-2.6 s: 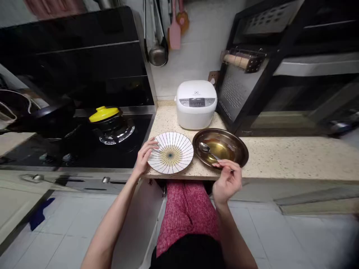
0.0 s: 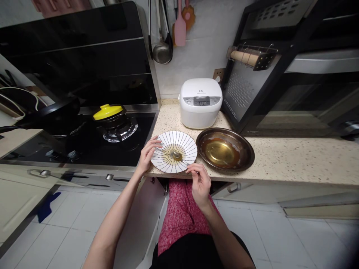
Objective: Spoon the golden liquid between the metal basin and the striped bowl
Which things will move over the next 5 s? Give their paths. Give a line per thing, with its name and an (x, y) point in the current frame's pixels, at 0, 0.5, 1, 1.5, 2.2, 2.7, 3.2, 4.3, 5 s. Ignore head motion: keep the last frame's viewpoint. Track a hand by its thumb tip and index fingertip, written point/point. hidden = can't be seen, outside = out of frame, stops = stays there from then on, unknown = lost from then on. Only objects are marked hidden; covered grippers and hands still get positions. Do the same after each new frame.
metal spoon: (181, 160) (180, 159) (181, 159) (185, 158) (195, 155) (204, 154) (211, 153) (209, 154) (202, 153)
right hand: (194, 169)/(188, 173) (194, 169)/(188, 173) (197, 169)/(191, 172) (204, 170)/(196, 174) (218, 171)/(209, 173) (228, 171)/(220, 171) (232, 170)/(223, 170) (216, 171)/(209, 167) (218, 176)/(211, 173)

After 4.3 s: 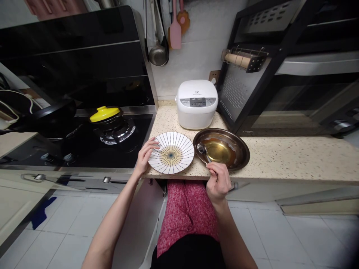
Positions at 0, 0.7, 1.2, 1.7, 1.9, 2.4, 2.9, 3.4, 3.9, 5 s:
metal spoon: (205, 154) (198, 153) (182, 159) (179, 160) (178, 160) (178, 160) (177, 160) (181, 159) (189, 157) (211, 154)
right hand: (212, 170)/(206, 167) (214, 175)/(208, 173) (193, 171)/(187, 174) (191, 171)/(185, 174) (191, 170)/(185, 174) (190, 170)/(184, 173) (192, 170)/(186, 173) (200, 169)/(193, 173) (212, 170)/(204, 172) (225, 168)/(218, 167)

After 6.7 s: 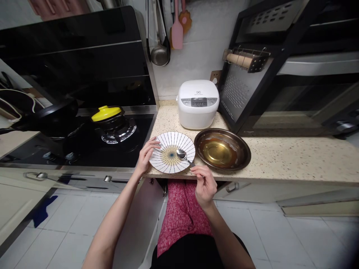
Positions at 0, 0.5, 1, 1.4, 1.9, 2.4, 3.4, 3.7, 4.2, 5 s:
metal spoon: (186, 158) (183, 161) (181, 160) (180, 160) (180, 158) (186, 156) (211, 153) (208, 154) (210, 153) (181, 162)
right hand: (199, 174)/(192, 174) (196, 171)/(190, 174) (193, 169)/(187, 172) (193, 168)/(187, 172) (194, 169)/(187, 172) (202, 168)/(194, 170) (217, 168)/(211, 166) (210, 168)/(204, 167) (220, 173)/(213, 170) (196, 172)/(189, 175)

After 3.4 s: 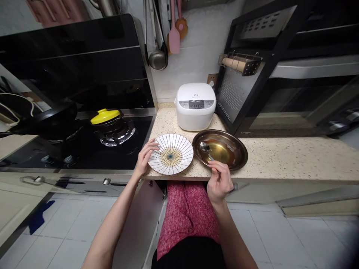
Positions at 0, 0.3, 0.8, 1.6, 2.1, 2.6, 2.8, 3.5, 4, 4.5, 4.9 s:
metal spoon: (208, 154) (206, 155) (208, 154) (179, 163) (178, 163) (177, 162) (177, 161) (185, 157) (200, 154) (209, 155) (205, 155)
right hand: (214, 168)/(208, 167) (207, 168)/(202, 168) (217, 174)/(211, 170) (194, 173)/(188, 176) (192, 171)/(185, 174) (191, 169)/(185, 172) (192, 169)/(185, 173) (205, 171)/(198, 173) (222, 169)/(215, 171) (220, 169)/(213, 168) (208, 171)/(203, 171)

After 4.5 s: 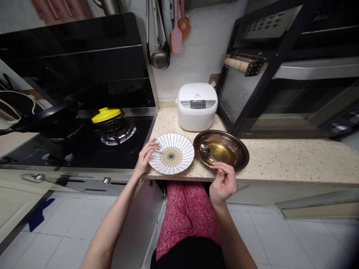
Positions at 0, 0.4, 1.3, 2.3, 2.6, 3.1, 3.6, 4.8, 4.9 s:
metal spoon: (210, 155) (207, 156) (202, 155) (180, 163) (179, 163) (178, 162) (178, 161) (181, 158) (181, 158)
right hand: (221, 169)/(214, 168) (209, 171)/(204, 171) (220, 176)/(212, 175) (194, 171)/(188, 174) stops

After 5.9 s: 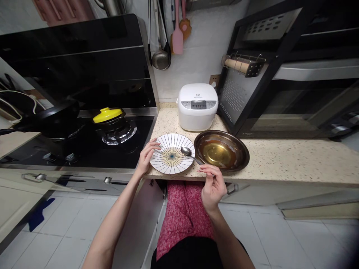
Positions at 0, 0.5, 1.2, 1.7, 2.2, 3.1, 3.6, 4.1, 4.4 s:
metal spoon: (192, 156) (204, 154) (207, 156) (208, 155) (205, 154) (181, 163) (178, 162) stops
right hand: (210, 172)/(202, 173) (222, 170)/(215, 170) (214, 169)/(208, 168) (211, 169)/(205, 168) (219, 175)/(213, 173) (194, 174)/(187, 175) (192, 171)/(186, 174) (193, 169)/(186, 172) (196, 170)/(189, 174)

